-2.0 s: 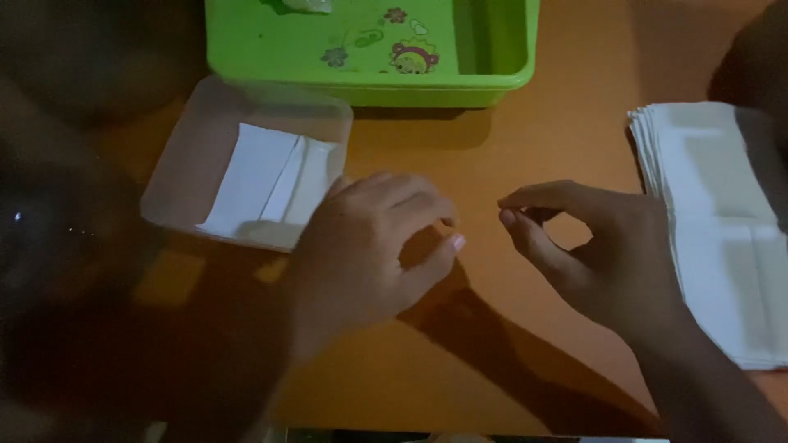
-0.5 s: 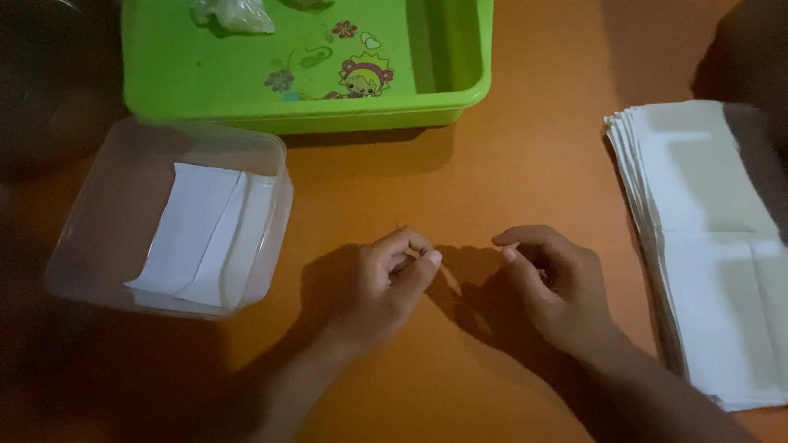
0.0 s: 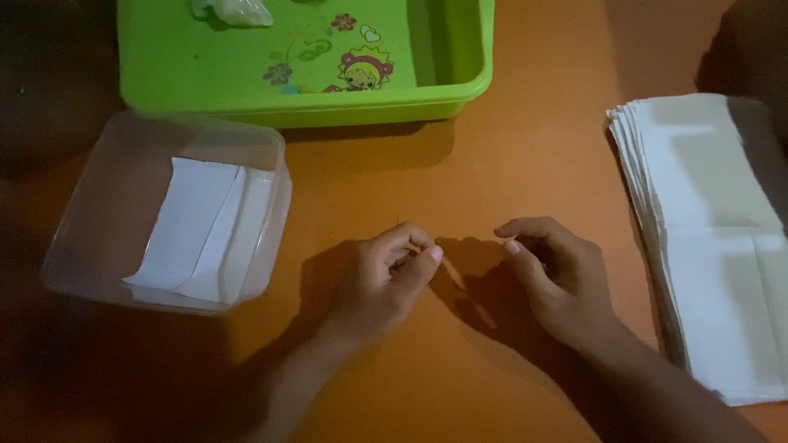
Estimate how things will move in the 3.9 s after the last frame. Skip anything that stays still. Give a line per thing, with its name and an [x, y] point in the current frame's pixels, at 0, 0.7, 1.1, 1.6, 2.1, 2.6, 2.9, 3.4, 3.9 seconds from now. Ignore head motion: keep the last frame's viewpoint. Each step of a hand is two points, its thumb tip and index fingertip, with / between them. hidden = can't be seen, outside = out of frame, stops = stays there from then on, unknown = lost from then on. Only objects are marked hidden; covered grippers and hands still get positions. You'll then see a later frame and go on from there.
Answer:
left hand: [437, 250]/[438, 265] [434, 249]/[432, 264] [440, 250]/[440, 265] [443, 237]/[444, 258] [518, 243]/[512, 262] [692, 244]/[672, 252] [726, 241]/[701, 247] [692, 240]/[709, 214] [684, 252]/[706, 215]
right hand: [515, 242]/[501, 233] [518, 239]/[504, 229] [517, 240]/[503, 230] [491, 261]/[481, 247] [570, 296]/[558, 243] outside outside outside [778, 247]/outside

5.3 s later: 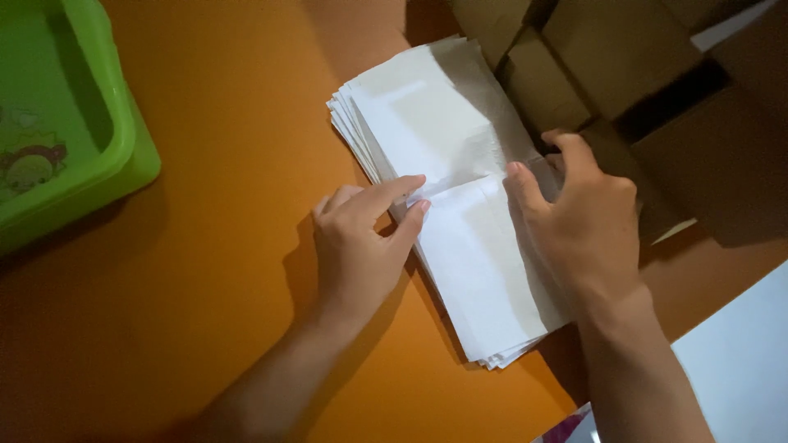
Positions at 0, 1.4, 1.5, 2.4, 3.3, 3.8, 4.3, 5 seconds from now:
white paper napkin: [470, 182] [472, 181] [472, 181] [473, 179] [407, 204] [293, 283] [272, 299] [269, 304]
left hand: [420, 204]/[422, 186] [416, 207]/[426, 191] [417, 205]/[426, 188] [408, 206]/[415, 163] [314, 236]/[321, 177] [192, 319]/[198, 262] [186, 331]/[184, 293] [173, 331]/[175, 298]
right hand: [518, 169]/[546, 139] [526, 176]/[533, 167] [518, 174]/[535, 159] [535, 148]/[534, 133] [469, 180]/[475, 122] [326, 247]/[319, 193] [284, 265]/[277, 206] [307, 264]/[304, 208]

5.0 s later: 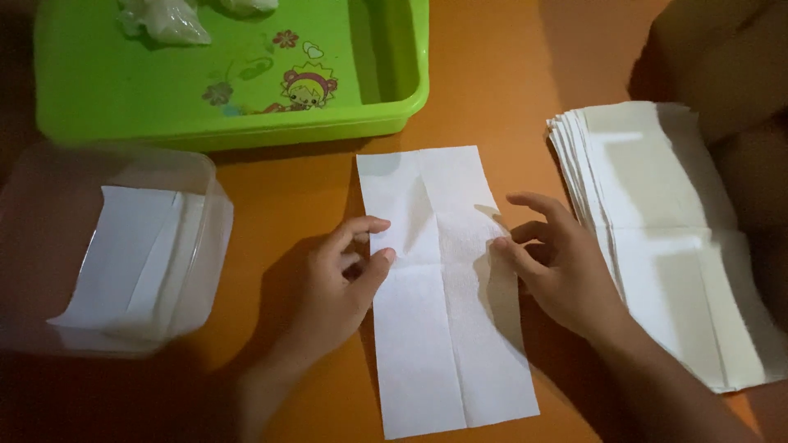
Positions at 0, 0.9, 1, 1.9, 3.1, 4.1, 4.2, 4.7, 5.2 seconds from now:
white paper napkin: [442, 266] [445, 255] [447, 256] [461, 322] [442, 312] [470, 309] [476, 313] [472, 329] [472, 329]
left hand: [379, 254]/[381, 229] [389, 252]/[383, 219] [384, 254]/[386, 228] [365, 251]/[380, 249] [383, 249]/[367, 228] [393, 268]/[387, 268] [397, 275]/[392, 282] [386, 265]/[360, 287] [386, 284]/[361, 286]
right hand: [501, 244]/[510, 198] [497, 247]/[503, 213] [504, 248]/[504, 223] [517, 249]/[505, 246] [509, 235]/[507, 213] [511, 234]/[510, 208] [514, 235]/[505, 209] [461, 264]/[450, 239] [427, 305]/[424, 290]

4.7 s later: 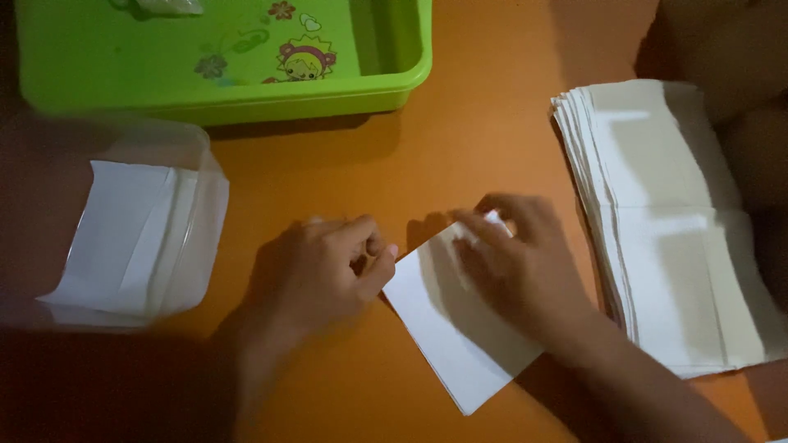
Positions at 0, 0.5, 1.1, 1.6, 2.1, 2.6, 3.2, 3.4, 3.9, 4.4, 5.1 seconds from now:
left hand: [387, 242]/[361, 264] [386, 263]/[361, 265] [385, 273]/[361, 269] [390, 273]/[357, 270] [389, 272]/[362, 269] [386, 269]/[357, 268] [371, 269]/[347, 269] [370, 273]/[348, 274] [368, 270]/[340, 271] [369, 273]/[348, 272] [370, 273]/[351, 273]
right hand: [463, 243]/[453, 217] [428, 285]/[425, 270] [437, 285]/[435, 255] [454, 270]/[457, 234] [466, 252]/[476, 227] [462, 248]/[472, 206] [405, 312]/[400, 265] [406, 306]/[408, 255] [449, 250]/[461, 228] [430, 280]/[432, 227] [427, 285]/[428, 244]

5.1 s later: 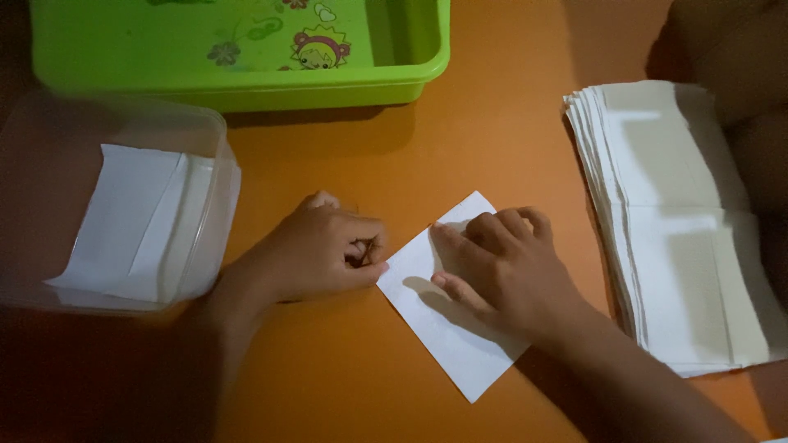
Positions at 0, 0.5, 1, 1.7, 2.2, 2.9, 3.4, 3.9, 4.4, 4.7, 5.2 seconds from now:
white paper napkin: [474, 295] [475, 295] [474, 294] [475, 293] [475, 294] [475, 292] [474, 291] [475, 292] [474, 292] [466, 298] [449, 309]
left hand: [382, 266]/[363, 265] [380, 265]/[363, 266] [378, 265]/[363, 264] [376, 265]/[364, 265] [376, 267]/[367, 265] [374, 262]/[364, 266] [375, 262]/[367, 266] [373, 263]/[363, 266] [367, 261]/[362, 267] [385, 254]/[370, 247] [414, 269]/[428, 232]
right hand: [439, 279]/[441, 238] [460, 250]/[468, 210] [461, 246]/[473, 198] [429, 294]/[419, 242] [453, 267]/[454, 222] [470, 240]/[471, 202] [419, 324]/[401, 262] [463, 261]/[457, 218] [475, 239]/[489, 200] [470, 241]/[473, 221] [459, 265]/[457, 247]

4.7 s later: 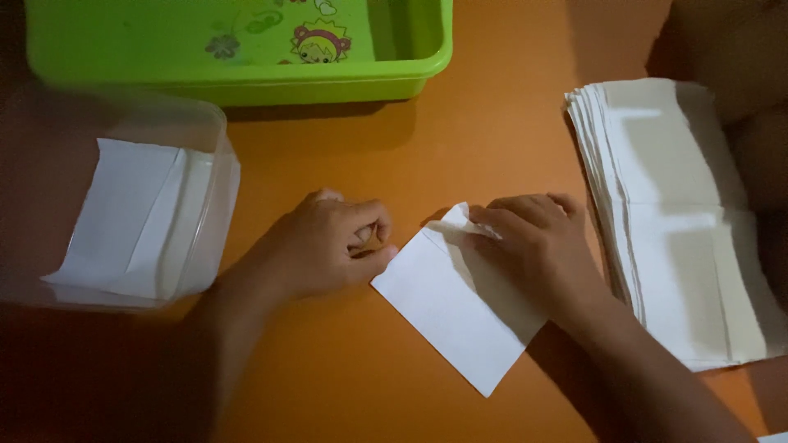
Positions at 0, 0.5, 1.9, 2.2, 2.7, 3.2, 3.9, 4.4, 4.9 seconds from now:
white paper napkin: [468, 295] [451, 306] [440, 207] [439, 219] [433, 229] [445, 248] [450, 281] [444, 279] [444, 278]
left hand: [387, 251]/[372, 244] [416, 266]/[430, 228] [389, 212]/[372, 169] [393, 211]/[384, 196] [389, 204]/[380, 200] [393, 225]/[383, 187] [407, 274]/[402, 267] [392, 280]/[356, 269] [383, 304]/[342, 272]
right hand: [471, 238]/[474, 218] [461, 262]/[459, 244] [505, 221]/[525, 172] [499, 229]/[520, 173] [498, 219]/[498, 201] [521, 208]/[510, 202] [493, 225]/[498, 177] [455, 256]/[452, 228] [416, 327]/[403, 272]

